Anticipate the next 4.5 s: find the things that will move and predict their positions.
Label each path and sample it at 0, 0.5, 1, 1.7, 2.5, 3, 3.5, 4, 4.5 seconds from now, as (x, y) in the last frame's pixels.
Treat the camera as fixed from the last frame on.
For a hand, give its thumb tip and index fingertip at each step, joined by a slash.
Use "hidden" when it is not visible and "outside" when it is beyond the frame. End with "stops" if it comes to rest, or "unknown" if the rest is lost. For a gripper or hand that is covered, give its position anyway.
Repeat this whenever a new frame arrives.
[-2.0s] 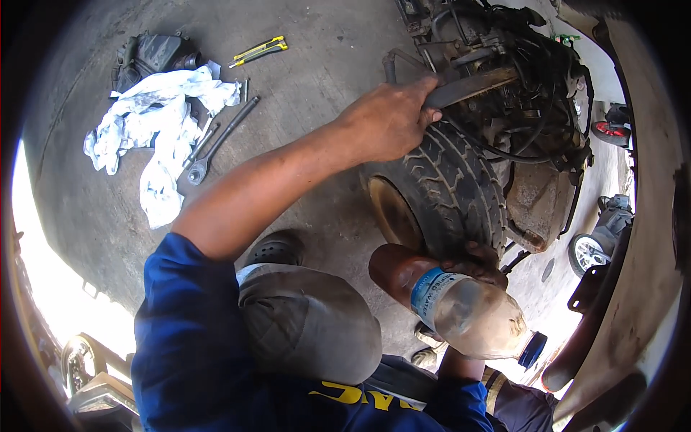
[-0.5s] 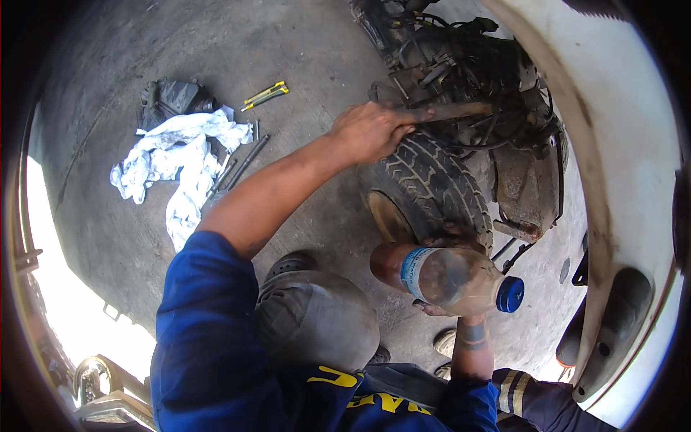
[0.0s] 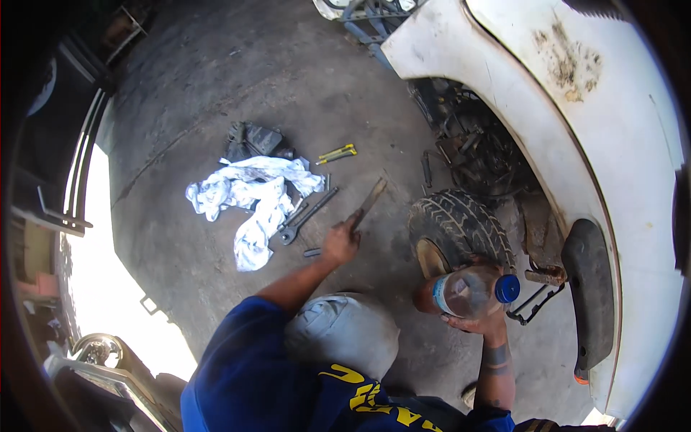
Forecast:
clear plastic bottle with blue cap and reddish liquid: (462, 295) (456, 277) (445, 276) (433, 251) (446, 269) (456, 279) (460, 279) (467, 278) (465, 274)
flat metal bar: (367, 205) (370, 244) (377, 253) stops
left hand: (357, 235)/(359, 214) (360, 268)/(356, 262) (352, 263)/(350, 254) (434, 151)/(429, 144) (426, 160)/(422, 154) (444, 160)/(420, 159) (444, 159)/(419, 161) (446, 160)/(426, 160) (448, 163)/(429, 160)
right hand: (443, 323)/(478, 269) (438, 308)/(478, 258) (427, 309)/(455, 257) (415, 288)/(454, 241) (427, 300)/(462, 249) (436, 306)/(470, 253) (437, 312)/(465, 261) (449, 303)/(479, 263) (448, 300)/(481, 257)

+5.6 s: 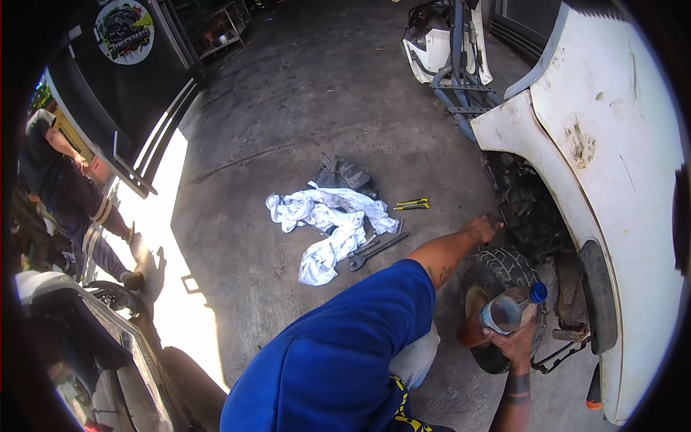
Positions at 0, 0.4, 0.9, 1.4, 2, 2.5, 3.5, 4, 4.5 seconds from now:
clear plastic bottle with blue cap and reddish liquid: (501, 315) (502, 315) (502, 315) (504, 315) (502, 312) (499, 314) (495, 317) (530, 323) (559, 339)
flat metal bar: (431, 294) (431, 294) (431, 294) (431, 294) (431, 294) (430, 296) (438, 262) (449, 240) (458, 251)
left hand: (504, 226)/(486, 221) (502, 227)/(484, 223) (500, 224)/(480, 225) (483, 235)/(475, 229) (416, 296)/(407, 283) (415, 303)/(411, 286) (418, 276)/(416, 263) (427, 254)/(424, 242) (439, 266)/(437, 256)
right hand: (484, 334)/(520, 300) (485, 334)/(520, 300) (487, 334)/(522, 303) (489, 333)/(518, 305) (482, 332)/(514, 299) (477, 336)/(519, 296) (472, 337)/(506, 306) (554, 315)/(549, 303) (579, 314)/(566, 307)

